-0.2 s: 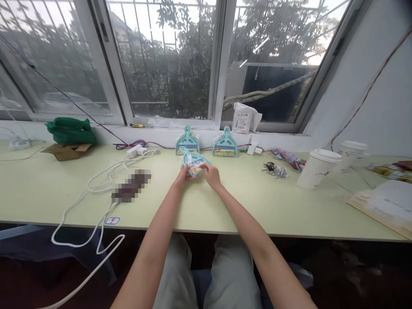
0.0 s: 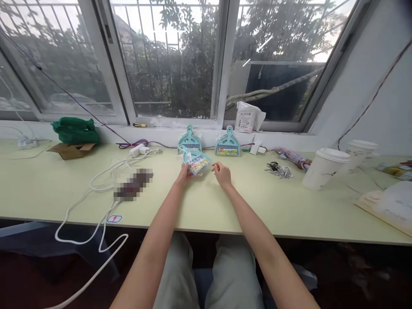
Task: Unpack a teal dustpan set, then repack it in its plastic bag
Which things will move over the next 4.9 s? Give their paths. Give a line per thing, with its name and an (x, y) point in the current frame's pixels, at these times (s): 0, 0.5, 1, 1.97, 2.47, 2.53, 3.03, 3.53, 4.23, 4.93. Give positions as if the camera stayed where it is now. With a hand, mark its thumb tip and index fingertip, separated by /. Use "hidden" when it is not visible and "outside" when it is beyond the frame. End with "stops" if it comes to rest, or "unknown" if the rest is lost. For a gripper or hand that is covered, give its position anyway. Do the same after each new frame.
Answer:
teal dustpan: (195, 160) (199, 159) (208, 160) (206, 170) (222, 166) (221, 166) (199, 167) (212, 176) (207, 167) (192, 179)
teal hand brush with blue bristles: (195, 159) (199, 158) (208, 159) (206, 169) (221, 164) (220, 165) (199, 168) (207, 175) (217, 175) (227, 182)
colorful paper label card: (199, 166) (204, 165) (212, 168) (213, 171) (224, 167) (224, 167) (218, 165) (256, 171) stops
clear plastic bag: (196, 162) (211, 165) (224, 166) (202, 170) (153, 162) stops
left hand: (193, 163)/(190, 161) (196, 165)/(194, 160) (201, 167)/(201, 163) (181, 160)/(181, 161) (166, 159)/(166, 161) (171, 160)/(172, 162) (192, 163)/(192, 163) (203, 166)/(205, 170) (196, 160)/(197, 160) (180, 163)/(177, 166)
right hand: (215, 167)/(211, 168) (210, 169)/(209, 176) (212, 169)/(217, 167) (217, 172)/(217, 168) (226, 170)/(230, 168) (225, 170)/(229, 168) (221, 167)/(220, 168) (211, 167)/(212, 166) (226, 158)/(221, 164) (229, 169)/(231, 171)

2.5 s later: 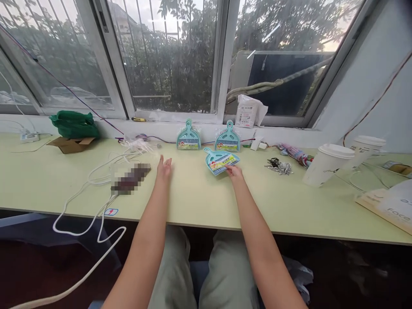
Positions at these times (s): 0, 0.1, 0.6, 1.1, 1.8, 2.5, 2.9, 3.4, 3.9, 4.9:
teal dustpan: (220, 161) (219, 162) (197, 162) (210, 171) (205, 162) (190, 174) (195, 178) (220, 182) (221, 179) (211, 167)
teal hand brush with blue bristles: (220, 160) (219, 160) (197, 163) (204, 170) (214, 170) (225, 177) (237, 176) (220, 184) (219, 182) (212, 168)
colorful paper label card: (223, 162) (222, 163) (216, 161) (255, 167) stops
left hand: (163, 154)/(164, 156) (169, 155)/(170, 156) (189, 158)/(190, 158) (201, 161)/(202, 165) (194, 155)/(195, 155) (178, 158)/(175, 161) (187, 168)/(181, 174) (211, 175)/(209, 179) (204, 174)/(208, 175) (206, 169)/(206, 165)
right hand: (224, 165)/(228, 163) (223, 166)/(227, 163) (219, 162)/(218, 163) (209, 162)/(210, 161) (224, 153)/(219, 159) (227, 164)/(230, 166) (229, 171)/(229, 164) (216, 175)/(218, 168) (211, 175)/(212, 166) (236, 161)/(238, 154)

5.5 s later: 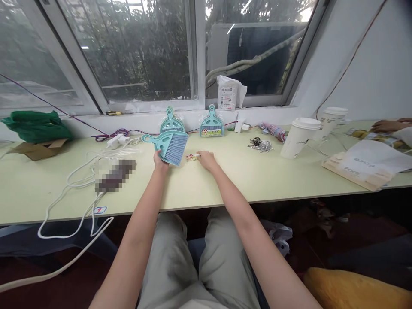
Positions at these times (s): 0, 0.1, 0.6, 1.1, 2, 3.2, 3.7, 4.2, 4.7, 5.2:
teal dustpan: (169, 145) (168, 145) (175, 147) (181, 152) (191, 146) (203, 143) (192, 155) (195, 154) (184, 153) (187, 145)
teal hand brush with blue bristles: (171, 146) (170, 146) (176, 148) (179, 152) (191, 145) (202, 142) (190, 154) (193, 153) (182, 152) (185, 144)
colorful paper label card: (192, 157) (188, 158) (195, 159) (184, 154) (195, 150) (206, 146) (196, 155) (199, 153) (186, 156) (189, 149)
clear plastic bag: (119, 152) (119, 152) (119, 152) (119, 152) (119, 152) (166, 161) (164, 159) (160, 155) (166, 143) (173, 140)
left hand: (161, 147)/(166, 145) (162, 146)/(166, 145) (172, 151)/(169, 147) (179, 150)/(178, 148) (171, 148)/(174, 151) (162, 147)/(161, 145) (175, 158)/(175, 157) (162, 158)/(168, 158) (173, 151)/(176, 149) (170, 145)/(175, 145)
right hand: (199, 157)/(196, 155) (194, 160)/(192, 160) (199, 157)/(197, 156) (184, 158)/(185, 151) (197, 152)/(201, 147) (206, 148)/(210, 146) (201, 155)/(202, 150) (202, 154)/(203, 149) (189, 157)/(191, 153) (192, 152)/(193, 148)

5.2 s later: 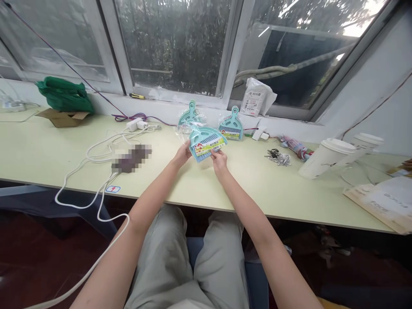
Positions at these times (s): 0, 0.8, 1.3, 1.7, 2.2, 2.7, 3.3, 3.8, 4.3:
teal dustpan: (206, 142) (209, 137) (212, 138) (223, 132) (201, 141) (200, 148) (209, 149) (209, 141) (231, 146)
teal hand brush with blue bristles: (206, 141) (209, 136) (211, 137) (223, 132) (201, 140) (200, 147) (209, 148) (209, 140) (231, 145)
colorful paper label card: (209, 147) (211, 146) (213, 147) (223, 142) (203, 148) (200, 152) (208, 156) (208, 151) (229, 154)
clear plastic bag: (196, 135) (209, 134) (213, 133) (224, 133) (202, 144) (201, 150) (210, 151) (210, 141) (232, 145)
left hand: (191, 139)/(195, 139) (206, 148)/(202, 141) (207, 151)/(202, 141) (212, 165)/(215, 154) (196, 147)/(195, 142) (195, 151)/(196, 148) (202, 150)/(204, 149) (202, 151)/(198, 149) (223, 152)/(217, 146)
right hand: (211, 150)/(213, 146) (214, 148)/(217, 144) (223, 144)/(223, 144) (225, 143)/(228, 140) (212, 150)/(211, 150) (213, 153)/(211, 150) (217, 155)/(222, 146) (219, 149)/(222, 143) (240, 154)/(246, 150)

